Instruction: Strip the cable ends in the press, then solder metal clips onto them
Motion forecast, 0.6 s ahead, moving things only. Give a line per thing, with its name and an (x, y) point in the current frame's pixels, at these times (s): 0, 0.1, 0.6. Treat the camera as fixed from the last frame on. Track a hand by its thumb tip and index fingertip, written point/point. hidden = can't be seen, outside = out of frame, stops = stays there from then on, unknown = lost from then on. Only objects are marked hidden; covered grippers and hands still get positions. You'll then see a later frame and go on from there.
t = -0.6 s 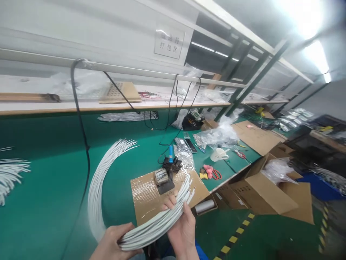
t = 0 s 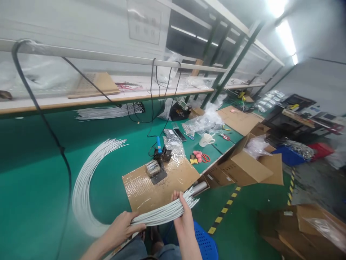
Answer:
bundle of white cables: (111, 230) (106, 230) (96, 209)
left hand: (143, 223)/(142, 216) (141, 220)/(141, 212) (141, 205)/(140, 199)
right hand: (183, 192)/(181, 189) (182, 193)/(180, 190) (177, 174)/(175, 173)

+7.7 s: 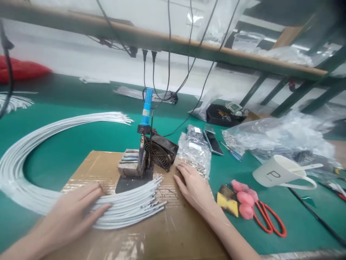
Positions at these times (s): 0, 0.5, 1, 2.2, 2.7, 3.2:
bundle of white cables: (14, 184) (24, 177) (27, 176) (35, 173) stops
single white cable: hidden hidden hidden (63, 197) (65, 215) (68, 211)
pile of small metal clips: (195, 168) (191, 176) (192, 173) (186, 175) stops
left hand: (107, 199)/(103, 202) (115, 200)/(112, 200) (116, 201)/(108, 206) (102, 213)/(105, 222) (110, 253)/outside (132, 208)/(124, 225)
right hand: (175, 174)/(175, 166) (174, 151)/(175, 145) (179, 174)/(180, 173) (225, 225)/(204, 214) (225, 223)/(202, 219) (142, 213)/(138, 208)

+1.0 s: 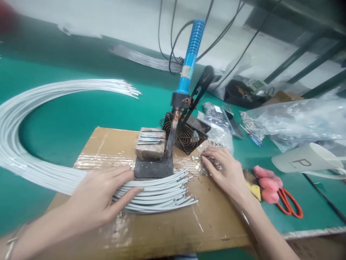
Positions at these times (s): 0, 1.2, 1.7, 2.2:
single white cable: hidden (73, 188) (82, 210) (87, 209)
left hand: (138, 186)/(129, 190) (128, 204)/(133, 212) (149, 248)/outside (167, 201)/(159, 218)
right hand: (204, 157)/(203, 155) (265, 213)/(232, 198) (266, 212)/(228, 202) (177, 203)/(173, 199)

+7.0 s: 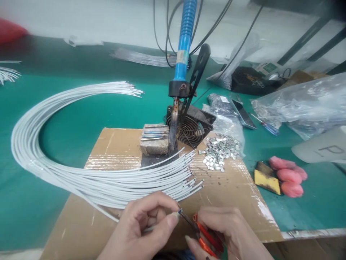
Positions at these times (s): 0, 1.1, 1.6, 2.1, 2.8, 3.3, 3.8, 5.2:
single white cable: (101, 210) (100, 214) (90, 218) (95, 208) (98, 209) (99, 210) (102, 210) (107, 207)
red-handled scissors: (203, 235) (206, 241) (259, 213) (326, 177) stops
left hand: (189, 215)/(178, 218) (180, 218)/(181, 223) (176, 201)/(178, 202) (181, 200)/(166, 216) (179, 211)/(174, 233) (178, 204)/(180, 225) (180, 211)/(177, 232) (183, 191)/(176, 209)

